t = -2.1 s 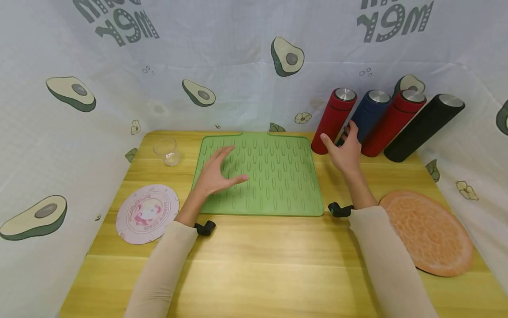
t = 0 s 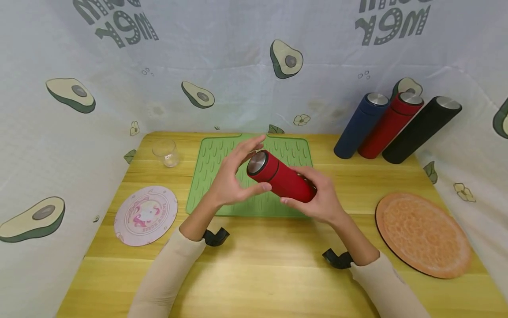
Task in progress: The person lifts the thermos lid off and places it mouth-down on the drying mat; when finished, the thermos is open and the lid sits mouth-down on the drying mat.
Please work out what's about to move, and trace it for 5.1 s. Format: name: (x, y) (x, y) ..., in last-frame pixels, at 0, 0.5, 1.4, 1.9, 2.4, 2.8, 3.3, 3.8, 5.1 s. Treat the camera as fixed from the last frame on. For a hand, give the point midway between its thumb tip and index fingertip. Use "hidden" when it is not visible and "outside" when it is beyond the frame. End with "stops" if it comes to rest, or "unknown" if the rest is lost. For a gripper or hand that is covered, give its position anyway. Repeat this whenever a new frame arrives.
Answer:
red thermos: (291, 183) (288, 190) (293, 178) (292, 175) (286, 166) (295, 172) (293, 172) (290, 170) (295, 170)
left hand: (278, 160) (274, 171) (273, 170) (271, 167) (269, 154) (273, 168) (272, 165) (270, 159) (272, 166)
right hand: (295, 184) (293, 190) (298, 180) (298, 177) (296, 167) (301, 173) stops

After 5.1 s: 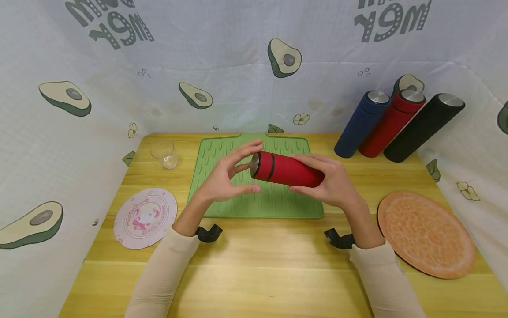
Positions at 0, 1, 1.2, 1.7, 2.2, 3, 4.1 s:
red thermos: (294, 171) (295, 173) (295, 173) (292, 173) (294, 174) (295, 168) (335, 132)
red thermos lid with steel top: (262, 166) (264, 169) (264, 171) (261, 167) (263, 171) (257, 163) (210, 170)
left hand: (270, 167) (272, 169) (272, 172) (270, 161) (270, 172) (262, 156) (219, 167)
right hand: (301, 175) (303, 176) (302, 177) (300, 177) (301, 177) (306, 170) (348, 126)

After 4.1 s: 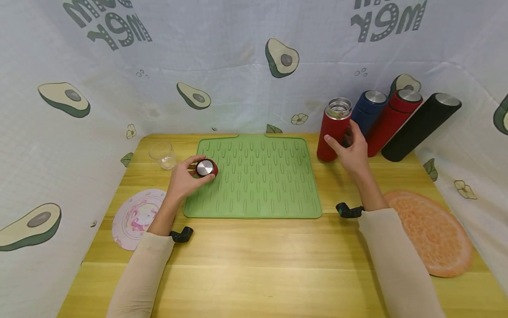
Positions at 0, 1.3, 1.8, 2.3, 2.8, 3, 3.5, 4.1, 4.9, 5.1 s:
blue thermos: (364, 117) (364, 117) (364, 117) (364, 117) (358, 125) (358, 125) (357, 130) (329, 153) (292, 173) (287, 174)
blue thermos lid with steel top: (373, 100) (373, 100) (373, 100) (373, 100) (374, 100) (374, 100) (371, 105) (326, 122) (266, 155) (258, 161)
left hand: (218, 167) (217, 170) (221, 167) (229, 167) (236, 163) (239, 163) (248, 162) (262, 158) (279, 156) (281, 158)
right hand: (346, 125) (345, 127) (352, 132) (374, 128) (374, 122) (373, 120) (372, 124) (340, 144) (295, 170) (290, 174)

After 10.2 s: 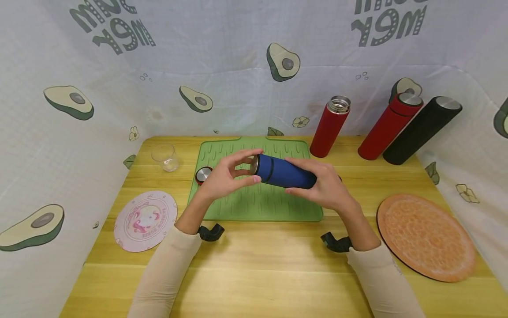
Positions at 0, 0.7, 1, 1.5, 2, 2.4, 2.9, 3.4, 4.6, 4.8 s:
blue thermos: (291, 174) (292, 176) (291, 175) (293, 177) (292, 177) (293, 177) (293, 176) (294, 176) (362, 144) (366, 136)
blue thermos lid with steel top: (263, 168) (261, 171) (262, 169) (260, 172) (262, 169) (262, 171) (263, 169) (262, 171) (230, 168) (229, 171)
left hand: (270, 165) (270, 171) (270, 164) (269, 173) (270, 163) (269, 174) (269, 165) (272, 172) (244, 165) (242, 170)
right hand: (295, 177) (295, 177) (294, 178) (295, 178) (296, 178) (296, 178) (296, 177) (297, 177) (377, 130) (382, 123)

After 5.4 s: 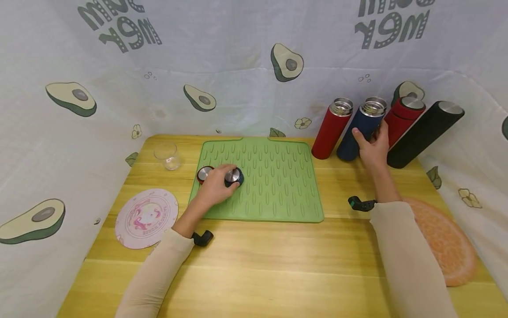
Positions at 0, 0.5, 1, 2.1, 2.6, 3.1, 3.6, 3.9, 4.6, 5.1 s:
larger red thermos: (402, 118) (402, 118) (402, 118) (395, 126) (393, 135) (364, 153) (320, 163) (298, 167) (291, 175) (289, 176)
left hand: (247, 176) (248, 175) (250, 177) (263, 172) (269, 166) (277, 160) (286, 158) (286, 154) (283, 164) (283, 162)
right hand: (378, 120) (376, 122) (382, 128) (407, 124) (406, 132) (361, 147) (321, 157) (303, 167) (297, 176) (294, 176)

